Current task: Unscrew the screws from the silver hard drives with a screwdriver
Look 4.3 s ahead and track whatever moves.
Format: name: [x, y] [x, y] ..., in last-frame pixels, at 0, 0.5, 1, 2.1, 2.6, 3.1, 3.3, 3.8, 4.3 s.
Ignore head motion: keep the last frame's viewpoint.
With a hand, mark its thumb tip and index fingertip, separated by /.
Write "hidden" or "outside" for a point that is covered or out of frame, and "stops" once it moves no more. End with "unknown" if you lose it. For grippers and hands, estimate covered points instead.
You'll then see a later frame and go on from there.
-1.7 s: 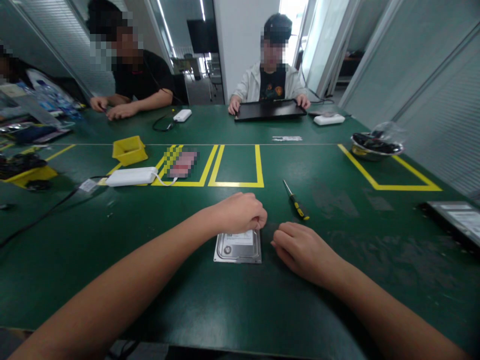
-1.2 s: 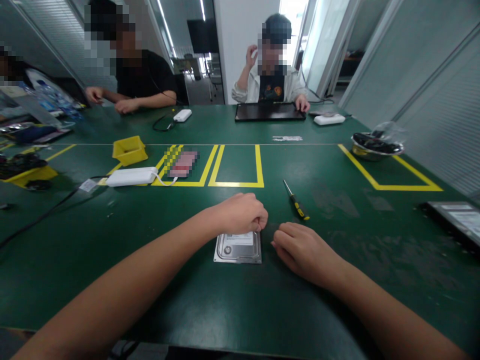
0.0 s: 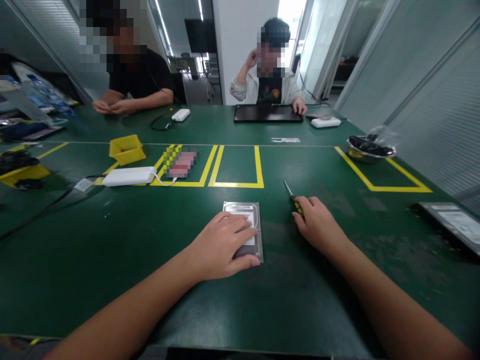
black and yellow screwdriver: [296, 203] [308, 192] [307, 194] [266, 204] [268, 204] [272, 201] [270, 202] [269, 204] [271, 207]
right hand: [296, 212]/[293, 202] [311, 191]/[317, 183] [318, 172]/[315, 167] [268, 196]/[265, 184] [270, 195]/[266, 183] [275, 192]/[272, 180] [272, 194]/[269, 183] [271, 199]/[264, 187] [271, 200]/[263, 190]

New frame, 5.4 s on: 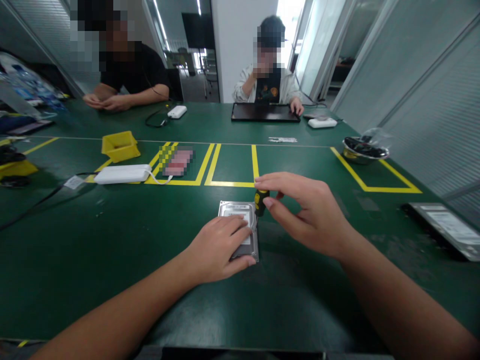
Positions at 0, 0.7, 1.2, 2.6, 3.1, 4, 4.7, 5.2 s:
right hand: [269, 201]/[256, 191] [269, 198]/[263, 195] [272, 197]/[262, 193] [267, 195]/[266, 193] [277, 200]/[258, 193] [271, 200]/[261, 193] [271, 200]/[261, 191] [280, 199]/[263, 195]

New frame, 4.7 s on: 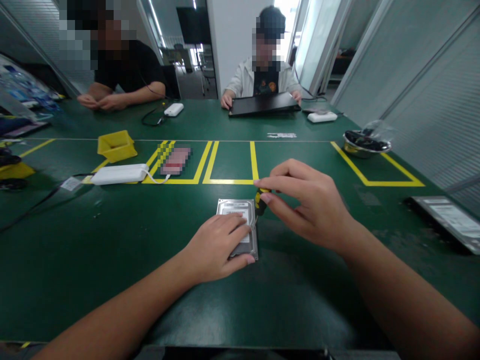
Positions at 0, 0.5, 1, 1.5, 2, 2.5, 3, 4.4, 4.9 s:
black and yellow screwdriver: [260, 205] [259, 204] [260, 204] [260, 204] [260, 205] [260, 205] [278, 183] [293, 192] [308, 209]
left hand: [254, 260]/[252, 231] [254, 260]/[252, 231] [253, 261]/[253, 231] [254, 261]/[252, 231] [254, 261]/[253, 231] [254, 261]/[252, 231] [253, 263]/[252, 233] [251, 265]/[250, 234] [243, 247]/[244, 234]
right hand: [267, 197]/[257, 188] [277, 195]/[258, 192] [270, 196]/[262, 194] [276, 198]/[257, 192] [272, 199]/[256, 193] [269, 200]/[256, 192] [280, 186]/[278, 181] [301, 211]/[299, 201] [292, 208]/[293, 187]

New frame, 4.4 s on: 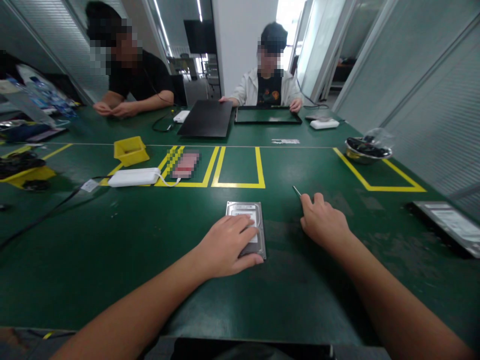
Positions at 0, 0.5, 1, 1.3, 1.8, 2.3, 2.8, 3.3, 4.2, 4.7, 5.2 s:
black and yellow screwdriver: [299, 195] [308, 209] stops
left hand: [262, 261]/[259, 234] [254, 244]/[254, 233] [227, 237]/[229, 233] [141, 209]/[141, 207] [107, 220]/[102, 219] [114, 217]/[107, 217] [112, 217]/[106, 222] [129, 200]/[127, 201] [222, 215]/[222, 213] [222, 224]/[220, 223] [227, 233]/[225, 231]
right hand: [306, 213]/[304, 204] [298, 210]/[299, 191] [283, 215]/[282, 200] [269, 237]/[265, 225] [256, 250]/[254, 248] [252, 259]/[247, 259] [253, 258]/[248, 258] [247, 267]/[244, 254] [244, 262]/[240, 249] [248, 248]/[242, 237] [248, 247]/[243, 235]

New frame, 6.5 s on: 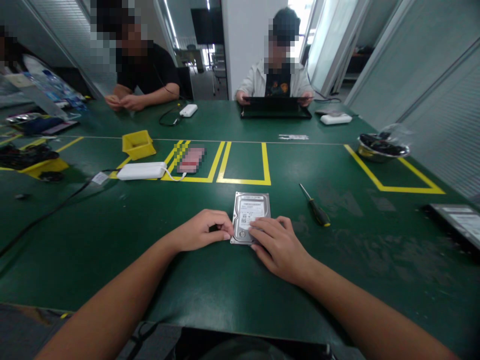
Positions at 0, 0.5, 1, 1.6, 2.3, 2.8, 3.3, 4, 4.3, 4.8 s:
black and yellow screwdriver: [316, 207] [316, 207] [316, 207] [316, 207] [316, 207] [314, 206] [314, 200] [270, 188] [253, 213] [236, 216]
left hand: [231, 235]/[232, 238] [233, 242]/[235, 245] [230, 241]/[233, 245] [231, 243]/[233, 246] [227, 242]/[232, 245] stops
right hand: [255, 245]/[247, 233] [256, 245]/[248, 234] [256, 245]/[248, 233] [255, 245]/[247, 233] [290, 212]/[290, 204] [319, 215]/[322, 211] [321, 208]/[320, 202] [280, 192]/[281, 176] [252, 220]/[249, 203] [231, 219]/[231, 210]

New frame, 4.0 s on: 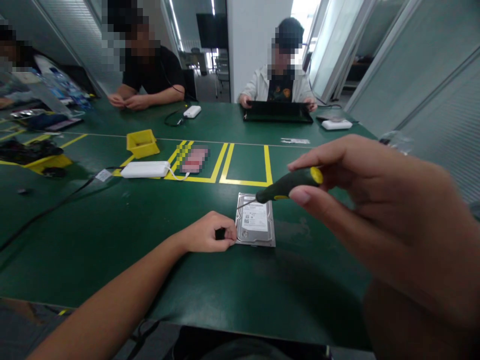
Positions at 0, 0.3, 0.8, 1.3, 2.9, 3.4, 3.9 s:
black and yellow screwdriver: [279, 188] [259, 209] [242, 212] [240, 213] [233, 222] [233, 222] [235, 219]
right hand: [297, 188]/[295, 174] [267, 216]/[262, 200] [242, 216]/[241, 208] [242, 214]/[241, 206] [249, 215]/[223, 213] [246, 220]/[222, 215] [240, 219]/[230, 219]

